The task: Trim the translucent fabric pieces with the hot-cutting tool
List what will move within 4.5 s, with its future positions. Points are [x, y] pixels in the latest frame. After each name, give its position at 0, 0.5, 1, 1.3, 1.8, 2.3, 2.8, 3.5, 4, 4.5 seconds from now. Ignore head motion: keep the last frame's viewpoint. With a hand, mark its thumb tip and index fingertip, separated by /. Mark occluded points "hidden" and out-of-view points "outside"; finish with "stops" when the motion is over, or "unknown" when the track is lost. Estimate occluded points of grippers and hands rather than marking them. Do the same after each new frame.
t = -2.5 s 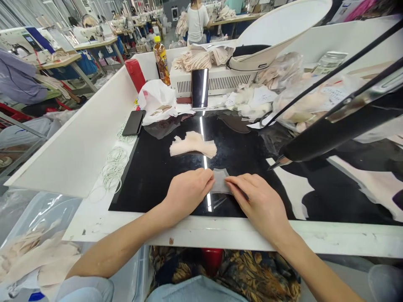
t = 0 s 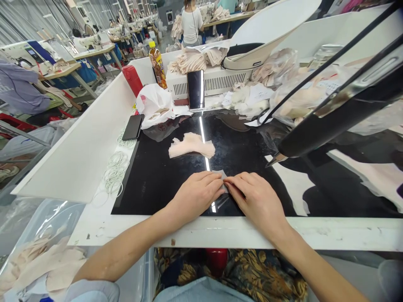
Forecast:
translucent gray fabric piece: [222, 180] [225, 186] [229, 190] stops
black hot-cutting tool: [343, 113] [343, 113] [365, 89] [326, 99] [305, 108] [302, 107] [294, 108] [292, 108] [279, 111] outside
left hand: [225, 191]/[224, 184] [232, 198]/[225, 188] [232, 203]/[227, 192] stops
right hand: [228, 185]/[225, 182] [279, 176]/[288, 165] [305, 108]/[344, 79] [260, 131]/[289, 114] [251, 133]/[275, 120] [249, 131]/[271, 126] [242, 134]/[263, 128] [241, 132]/[261, 124] [234, 133]/[254, 126] [301, 147]/[330, 134]

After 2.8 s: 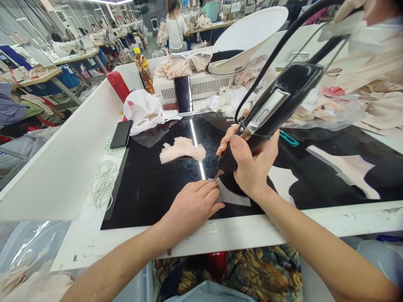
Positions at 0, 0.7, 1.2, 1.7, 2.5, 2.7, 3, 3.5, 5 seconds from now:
translucent gray fabric piece: [222, 190] [222, 191] [221, 191] [222, 191] [230, 196] [235, 199] [237, 201] [239, 203] [220, 190]
black hot-cutting tool: [271, 113] [270, 113] [259, 116] [361, 120] outside outside [395, 141] [378, 148] outside
left hand: [225, 206]/[219, 195] [225, 206]/[219, 195] [225, 207]/[219, 194] [223, 206]/[220, 195] [232, 207]/[230, 198] [237, 209]/[235, 197] [239, 205]/[237, 199] [241, 208]/[240, 202] [238, 219]/[241, 207]
right hand: [228, 139]/[247, 132] [227, 137]/[245, 128] [221, 138]/[239, 130] [281, 149]/[304, 136] [309, 166]/[333, 155] [306, 162]/[329, 154] [295, 160]/[317, 144] [286, 169]/[303, 154] [298, 171]/[318, 163]

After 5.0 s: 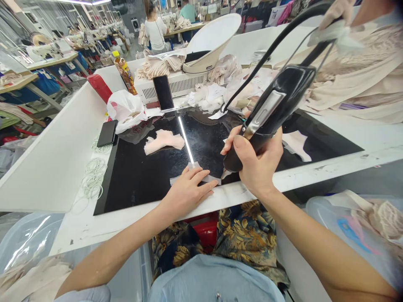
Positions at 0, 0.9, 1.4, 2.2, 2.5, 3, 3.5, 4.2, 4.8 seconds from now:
black hot-cutting tool: [269, 115] [266, 120] [257, 114] [248, 101] [227, 109] [206, 109] [193, 115] stops
left hand: [212, 191]/[215, 183] [211, 192]/[217, 183] [209, 189]/[215, 178] [201, 184]/[206, 173] [181, 182]/[179, 169] [180, 179]/[180, 178] [181, 181]/[181, 176] [179, 181]/[179, 182] [176, 187]/[181, 183]
right hand: [231, 138]/[246, 132] [231, 143]/[247, 134] [225, 134]/[241, 128] [216, 128]/[232, 120] [200, 135]/[215, 123] [181, 134]/[193, 122] [171, 139]/[184, 129] [169, 141]/[182, 131] [169, 142]/[181, 130]

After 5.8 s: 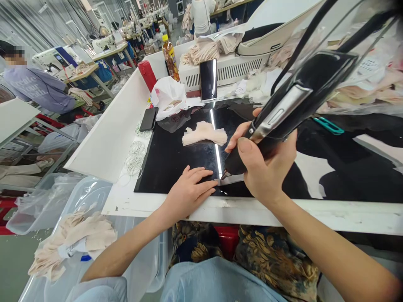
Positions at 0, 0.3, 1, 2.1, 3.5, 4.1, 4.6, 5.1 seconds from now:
translucent gray fabric piece: [235, 179] [232, 179] [233, 179] [235, 175] [242, 171] [243, 173] [241, 176] [233, 178]
black hot-cutting tool: [287, 109] [280, 107] [283, 106] [298, 108] [285, 110] [294, 109] [301, 109] [296, 116]
left hand: [212, 189]/[217, 185] [212, 192]/[217, 186] [212, 192]/[217, 186] [211, 186]/[216, 182] [234, 192]/[240, 163] [233, 192]/[238, 164] [233, 193]/[238, 162] [232, 196]/[239, 161]
right hand: [235, 140]/[257, 123] [231, 139]/[250, 122] [233, 140]/[250, 122] [252, 135]/[270, 108] [254, 122]/[278, 100] [253, 127]/[276, 106] [250, 137]/[270, 112] [247, 147]/[266, 119]

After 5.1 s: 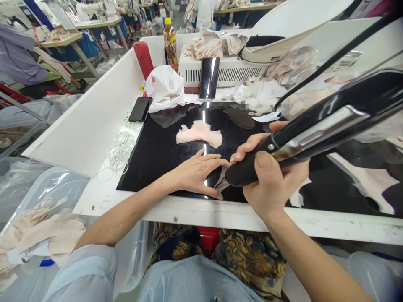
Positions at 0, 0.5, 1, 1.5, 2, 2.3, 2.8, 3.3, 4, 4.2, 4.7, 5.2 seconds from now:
translucent gray fabric piece: [224, 181] [226, 173] [217, 169] [220, 172] stops
black hot-cutting tool: [312, 130] [353, 114] [353, 105] [332, 105] [323, 108] [322, 108] [329, 112] [340, 119] [335, 120] [351, 126] [352, 130] [353, 131]
left hand: [221, 199]/[231, 165] [213, 184]/[211, 181] [199, 153]/[205, 153] [225, 195]/[229, 168] [223, 196]/[228, 167] [223, 197]/[229, 168] [222, 197]/[229, 170] [222, 196]/[230, 170] [223, 197]/[230, 172] [223, 197]/[231, 170] [222, 197]/[232, 166] [221, 187]/[228, 170]
right hand: [253, 156]/[276, 128] [295, 132]/[323, 108] [283, 130]/[307, 116] [270, 127]/[285, 124] [264, 128]/[281, 124] [262, 129]/[281, 124] [263, 136]/[287, 123] [271, 143]/[293, 123] [267, 148]/[290, 126] [272, 157]/[297, 131] [268, 159]/[297, 133] [273, 155]/[302, 132]

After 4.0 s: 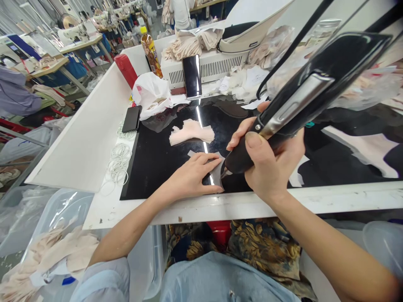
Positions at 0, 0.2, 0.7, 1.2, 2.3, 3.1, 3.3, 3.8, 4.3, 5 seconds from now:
translucent gray fabric piece: [215, 169] [216, 168] [216, 168] [216, 168] [224, 173] [224, 173] [224, 173] [226, 172] [222, 172] [218, 175]
black hot-cutting tool: [301, 99] [314, 102] [317, 106] [320, 106] [295, 90] [313, 101] [313, 101] [315, 100] [302, 107] [290, 113]
left hand: [224, 190]/[226, 165] [223, 190]/[227, 162] [223, 191]/[228, 159] [220, 181]/[224, 163] [219, 178]/[224, 173] [217, 179]/[225, 173] [217, 179]/[225, 172] [217, 185]/[227, 181] [217, 189]/[224, 183] [219, 200]/[227, 182]
right hand: [247, 136]/[265, 111] [252, 144]/[271, 115] [250, 147]/[272, 117] [254, 141]/[278, 115] [242, 126]/[264, 112] [254, 138]/[277, 111] [253, 138]/[276, 112] [255, 138]/[278, 112] [244, 146]/[265, 117] [234, 151]/[253, 130]

